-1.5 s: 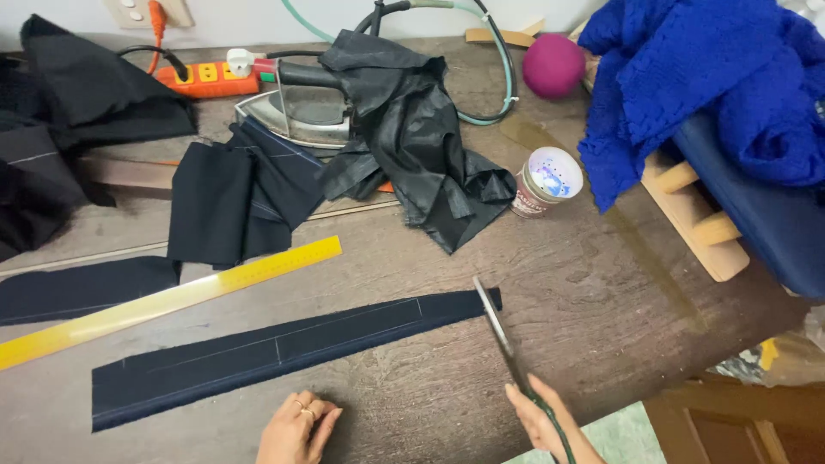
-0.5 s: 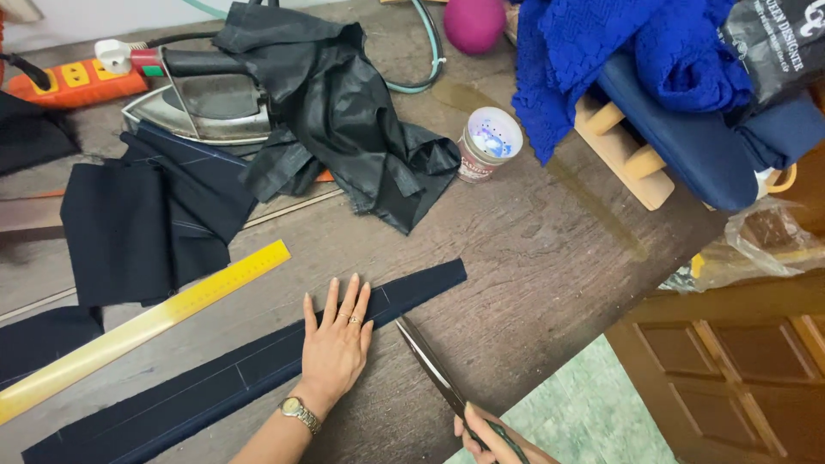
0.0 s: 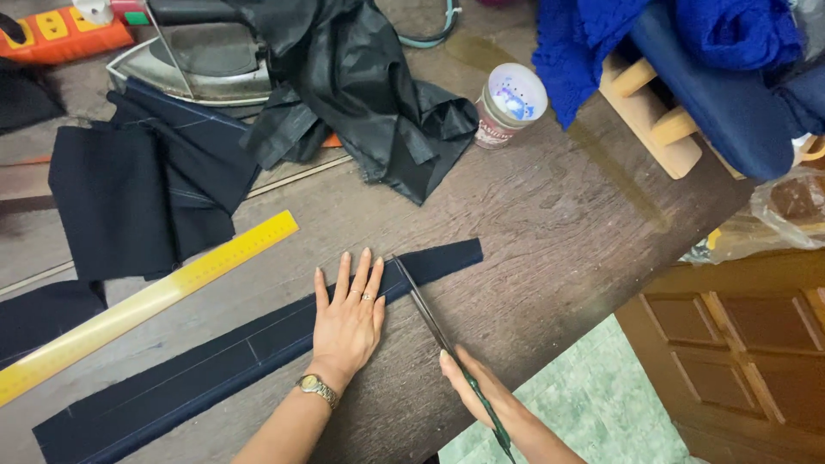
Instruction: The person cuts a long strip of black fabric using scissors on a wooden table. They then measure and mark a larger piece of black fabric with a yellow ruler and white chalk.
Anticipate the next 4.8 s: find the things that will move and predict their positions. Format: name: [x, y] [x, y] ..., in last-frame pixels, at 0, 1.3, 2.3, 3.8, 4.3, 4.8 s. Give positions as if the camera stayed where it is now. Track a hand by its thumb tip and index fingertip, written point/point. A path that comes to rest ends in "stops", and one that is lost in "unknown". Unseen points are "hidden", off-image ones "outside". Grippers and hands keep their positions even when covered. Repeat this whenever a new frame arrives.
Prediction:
green-handled scissors: [450, 351] [444, 350] [512, 278] [482, 244] stops
long chalk-marked black fabric strip: [253, 351] [253, 351] [240, 364] stops
left hand: [382, 302]/[381, 261] [381, 303]/[380, 261] [394, 334]/[395, 304] [412, 335]/[385, 312] stops
right hand: [443, 353]/[446, 359] [429, 351]/[436, 374] [511, 293]/[539, 287] [507, 242]/[507, 246] [497, 246]/[483, 245] [490, 253]/[488, 251]

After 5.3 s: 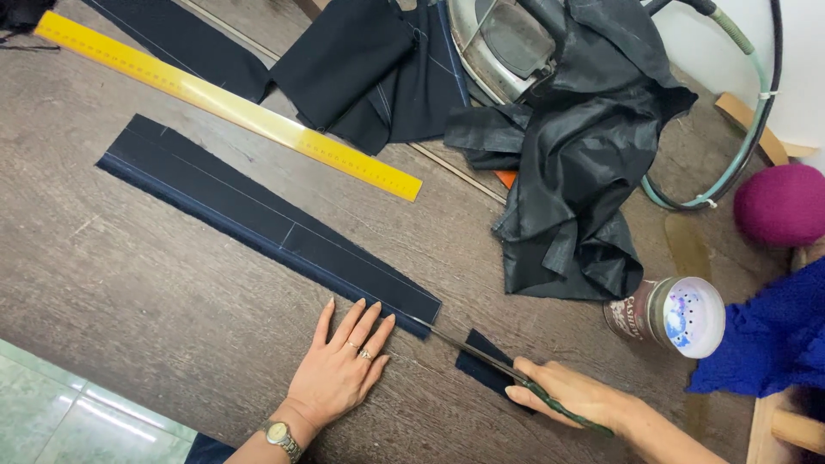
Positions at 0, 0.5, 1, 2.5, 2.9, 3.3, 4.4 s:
green-handled scissors: [513, 374] [514, 375] [513, 375] [490, 368] [482, 363] [469, 355] [456, 346]
left hand: [388, 360]/[394, 318] [389, 360]/[394, 319] [388, 360]/[394, 319] [387, 359]/[385, 318] [329, 325]/[333, 286] [323, 319]/[328, 284] [324, 319]/[327, 282]
right hand: [508, 394]/[524, 392] [510, 391]/[517, 397] [509, 389]/[514, 396] [482, 382]/[512, 395] [482, 384]/[503, 397] [464, 373]/[486, 383] [443, 359]/[475, 369]

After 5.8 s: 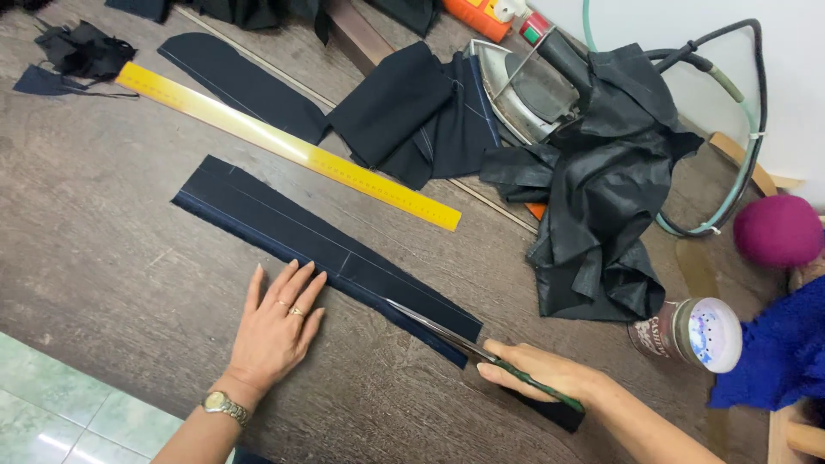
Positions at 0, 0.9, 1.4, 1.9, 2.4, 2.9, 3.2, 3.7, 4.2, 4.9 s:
green-handled scissors: [481, 353] [468, 348] [448, 338] [442, 335] [434, 330] [416, 318] [416, 320] [401, 309] [398, 309] [377, 294]
left hand: [324, 311]/[326, 275] [327, 311]/[334, 280] [327, 311]/[332, 279] [325, 310]/[319, 280] [324, 310]/[316, 286] [323, 308]/[314, 289] [321, 309]/[313, 289] [256, 268]/[258, 235] [256, 267]/[260, 236] [257, 266]/[254, 231]
right hand: [481, 371]/[490, 369] [461, 362]/[488, 372] [439, 352]/[464, 362] [435, 349]/[464, 358] [421, 342]/[457, 352] [405, 332]/[437, 343] [402, 332]/[440, 342] [390, 322]/[425, 334] [386, 323]/[423, 331] [364, 308]/[406, 318]

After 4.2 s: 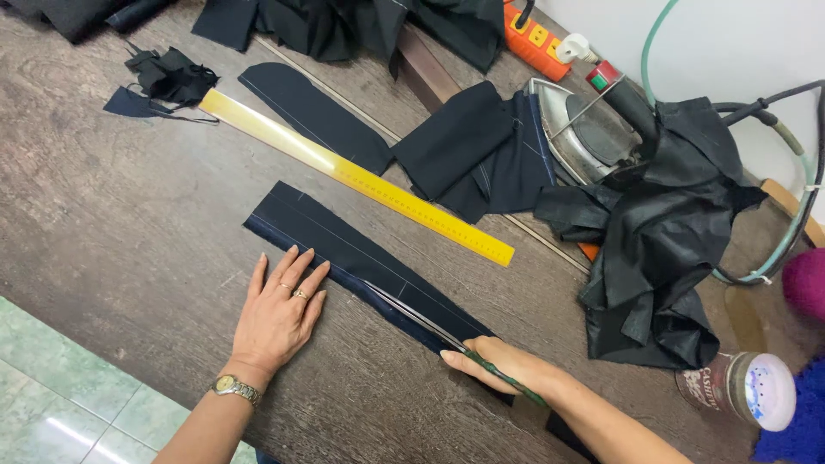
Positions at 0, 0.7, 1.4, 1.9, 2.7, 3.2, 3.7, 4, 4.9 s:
green-handled scissors: [455, 343] [437, 328] [423, 317] [421, 317] [402, 308] [390, 297] [386, 295] [377, 287] [369, 281]
left hand: [323, 294]/[328, 263] [323, 292]/[323, 259] [320, 288]/[312, 255] [312, 284]/[306, 252] [274, 254]/[271, 225] [273, 252]/[265, 226] [271, 250]/[262, 226] [270, 252]/[260, 225] [269, 250]/[260, 232]
right hand: [444, 357]/[479, 368] [426, 341]/[464, 354] [413, 329]/[432, 333] [411, 331]/[446, 341] [386, 315]/[425, 329] [376, 305]/[402, 321] [375, 300]/[403, 326] [363, 292]/[390, 314] [358, 287]/[385, 310]

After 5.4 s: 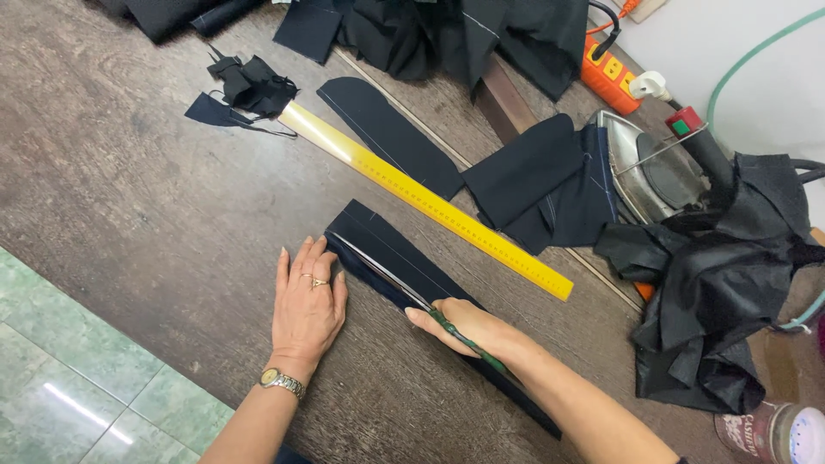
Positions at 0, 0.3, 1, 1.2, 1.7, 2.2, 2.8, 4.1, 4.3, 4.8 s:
green-handled scissors: [423, 303] [418, 299] [575, 418] [600, 459] outside outside outside [650, 459] stops
thin dark navy fabric trimming: hidden hidden [420, 318] [420, 320] [490, 395] outside stops
left hand: [342, 274]/[335, 258] [342, 274]/[335, 258] [434, 356]/[438, 333] [460, 377]/[463, 347] [552, 455]/[540, 449] outside [528, 444]/[548, 415] [557, 449]/[570, 412] stops
right hand: [410, 309]/[431, 331] [408, 308]/[430, 318] outside/[560, 432] outside outside outside outside outside stops

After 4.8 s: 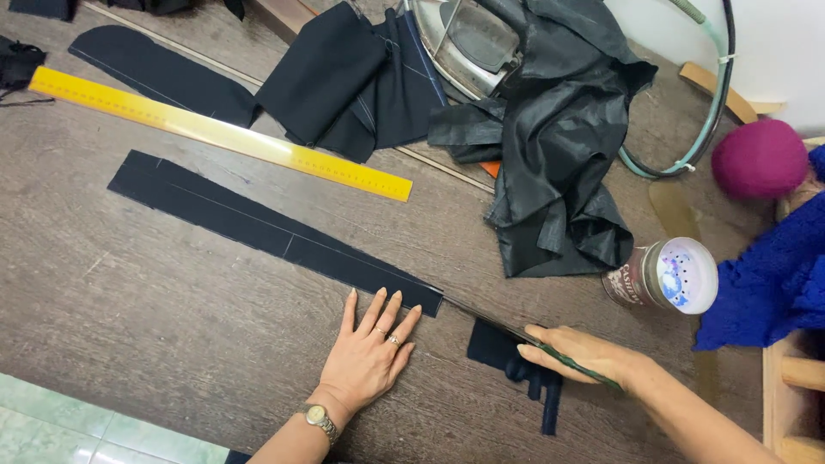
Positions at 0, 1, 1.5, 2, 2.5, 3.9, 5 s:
green-handled scissors: [522, 335] [505, 332] [489, 325] [488, 325] [471, 318] [450, 306] [434, 302]
left hand: [414, 348]/[421, 308] [413, 347]/[419, 308] [412, 347]/[418, 308] [412, 346]/[418, 308] [412, 346]/[418, 308] [320, 313]/[316, 265] [319, 311]/[318, 265]
right hand: [518, 353]/[538, 358] [503, 349]/[528, 353] [482, 338]/[511, 346] [484, 340]/[512, 347] [461, 330]/[493, 339] [447, 325]/[478, 333] [424, 311]/[458, 327]

